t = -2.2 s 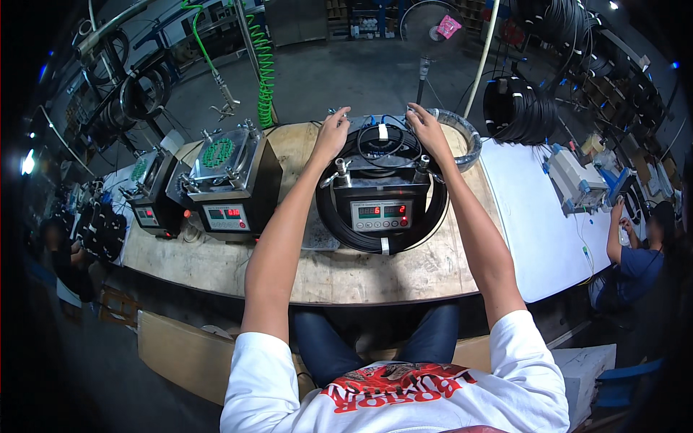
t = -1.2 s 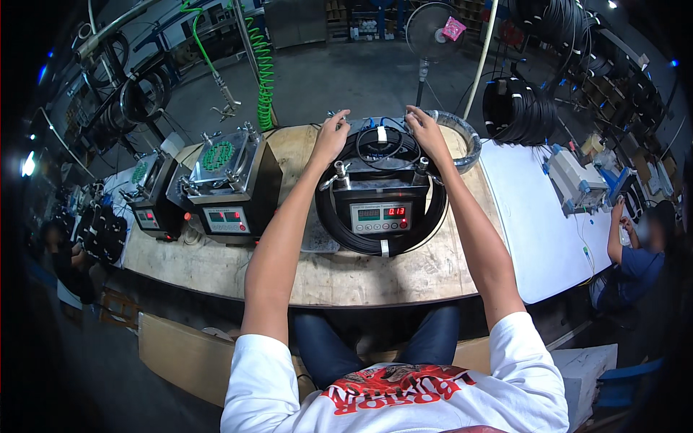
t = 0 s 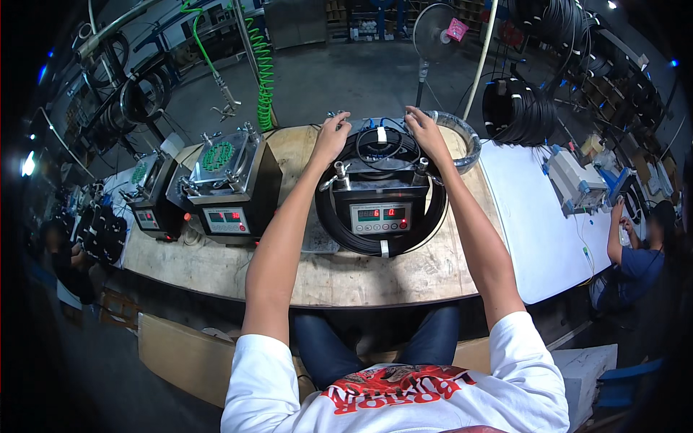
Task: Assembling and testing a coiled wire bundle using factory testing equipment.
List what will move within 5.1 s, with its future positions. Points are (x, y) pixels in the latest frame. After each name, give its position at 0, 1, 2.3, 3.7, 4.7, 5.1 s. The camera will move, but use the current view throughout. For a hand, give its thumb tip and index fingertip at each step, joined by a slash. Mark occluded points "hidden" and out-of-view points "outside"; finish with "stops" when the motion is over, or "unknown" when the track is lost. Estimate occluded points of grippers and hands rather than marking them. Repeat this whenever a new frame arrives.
left hand: (348, 124)/(347, 114) (347, 127)/(347, 113) (332, 105)/(344, 113) stops
right hand: (407, 115)/(407, 108) (406, 117)/(408, 106) (419, 104)/(409, 111) stops

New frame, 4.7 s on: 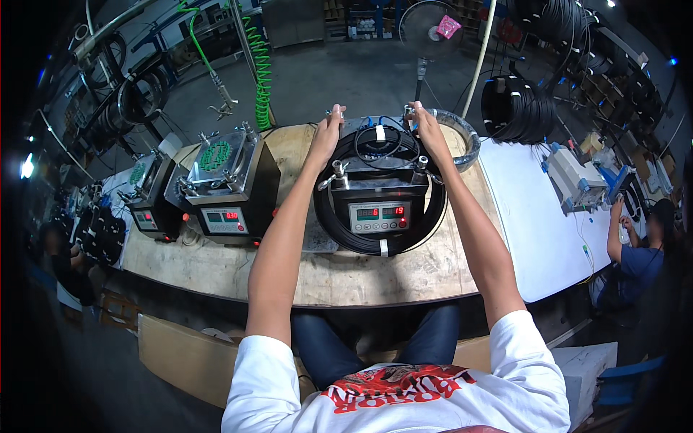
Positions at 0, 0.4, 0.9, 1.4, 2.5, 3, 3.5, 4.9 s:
right hand: (420, 102)/(410, 114) (417, 103)/(410, 115) (414, 105)/(408, 111) (415, 104)/(409, 105) (412, 106)/(412, 103) (410, 107)/(413, 103) stops

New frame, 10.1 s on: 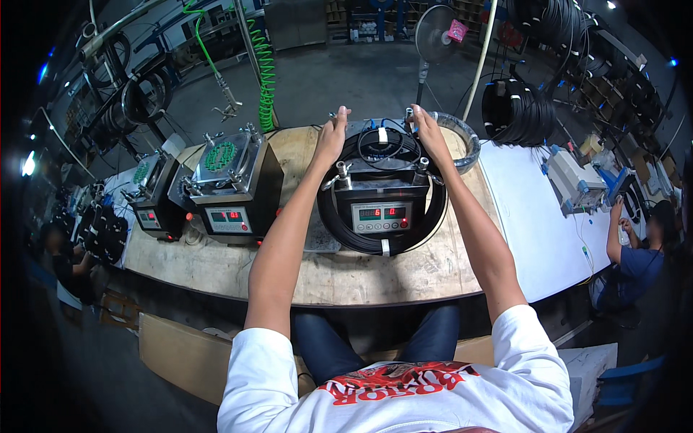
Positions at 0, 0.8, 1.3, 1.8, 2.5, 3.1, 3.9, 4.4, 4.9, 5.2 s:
left hand: (342, 108)/(346, 115) (350, 124)/(349, 110) (353, 115)/(349, 111) (348, 111)/(346, 112) (351, 108)/(348, 113) (344, 117)/(342, 118) (341, 122)/(342, 119) (341, 126)/(345, 122) (345, 121)/(345, 116) (342, 121)/(331, 111)
right hand: (416, 108)/(410, 108) (411, 113)/(410, 107) (409, 119)/(406, 105) (412, 114)/(410, 106) (420, 111)/(413, 107) (411, 102)/(411, 120) (416, 107)/(414, 104) (400, 113)/(407, 105) (400, 113)/(393, 106) (410, 135)/(406, 123)

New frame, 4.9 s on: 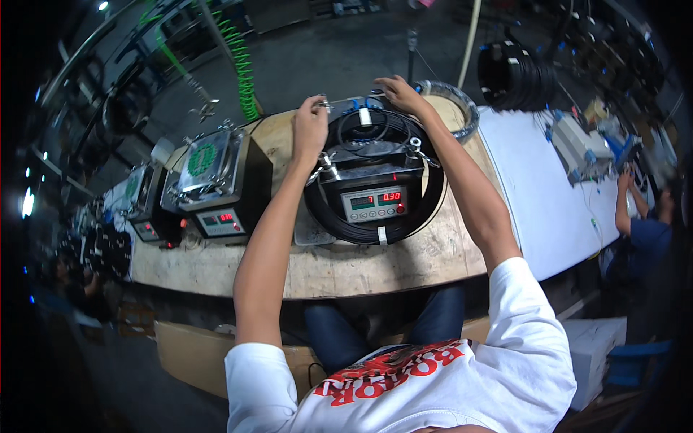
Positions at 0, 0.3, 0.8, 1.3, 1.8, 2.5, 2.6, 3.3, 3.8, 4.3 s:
left hand: (317, 109)/(316, 102) (314, 107)/(302, 99) (311, 89)/(315, 95) (302, 93)/(308, 97) (308, 90)/(331, 96) (309, 173)/(299, 168) (307, 174)/(299, 174) (341, 168)/(328, 172) (334, 166)/(291, 135) (334, 170)/(305, 140)
right hand: (377, 89)/(369, 83) (388, 115)/(383, 101) (394, 120)/(389, 105) (396, 118)/(389, 103) (391, 121)/(384, 107) (397, 113)/(393, 104) (395, 113)/(391, 105) (403, 109)/(399, 105) (421, 128)/(424, 113) (421, 147)/(424, 142)

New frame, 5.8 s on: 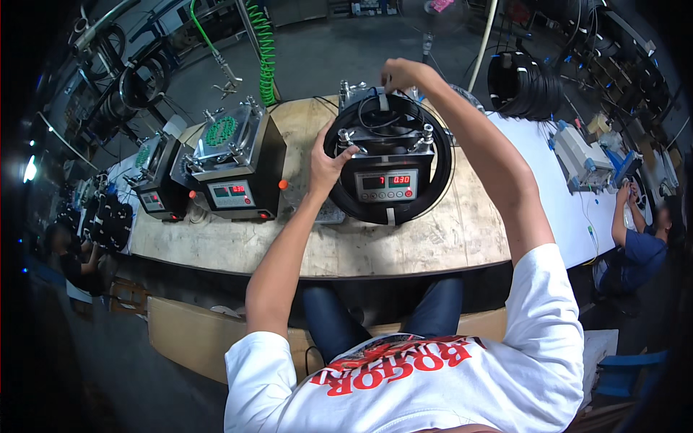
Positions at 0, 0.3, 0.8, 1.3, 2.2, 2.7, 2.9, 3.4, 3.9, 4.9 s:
black coiled cable bundle: (388, 159) (384, 157) (386, 159) (389, 161) (389, 161) (387, 162) (389, 164) (386, 170) (385, 163) (391, 202)
left hand: (362, 149)/(337, 120) (360, 150)/(334, 121) (363, 147)/(338, 121) (327, 118)/(331, 116) (367, 93)/(369, 93) (375, 80)/(364, 81) (362, 101)/(351, 100) (335, 147)/(345, 140) (313, 144)/(317, 130) (328, 205)/(312, 169)
right hand: (388, 95)/(385, 86) (386, 92)/(377, 86) (394, 83)/(397, 81) (402, 86)/(410, 88) (403, 89)/(411, 90) (404, 85)/(412, 87) (413, 91)/(420, 93) (429, 127)/(429, 130) (453, 127)/(444, 114) (452, 200)/(463, 162)

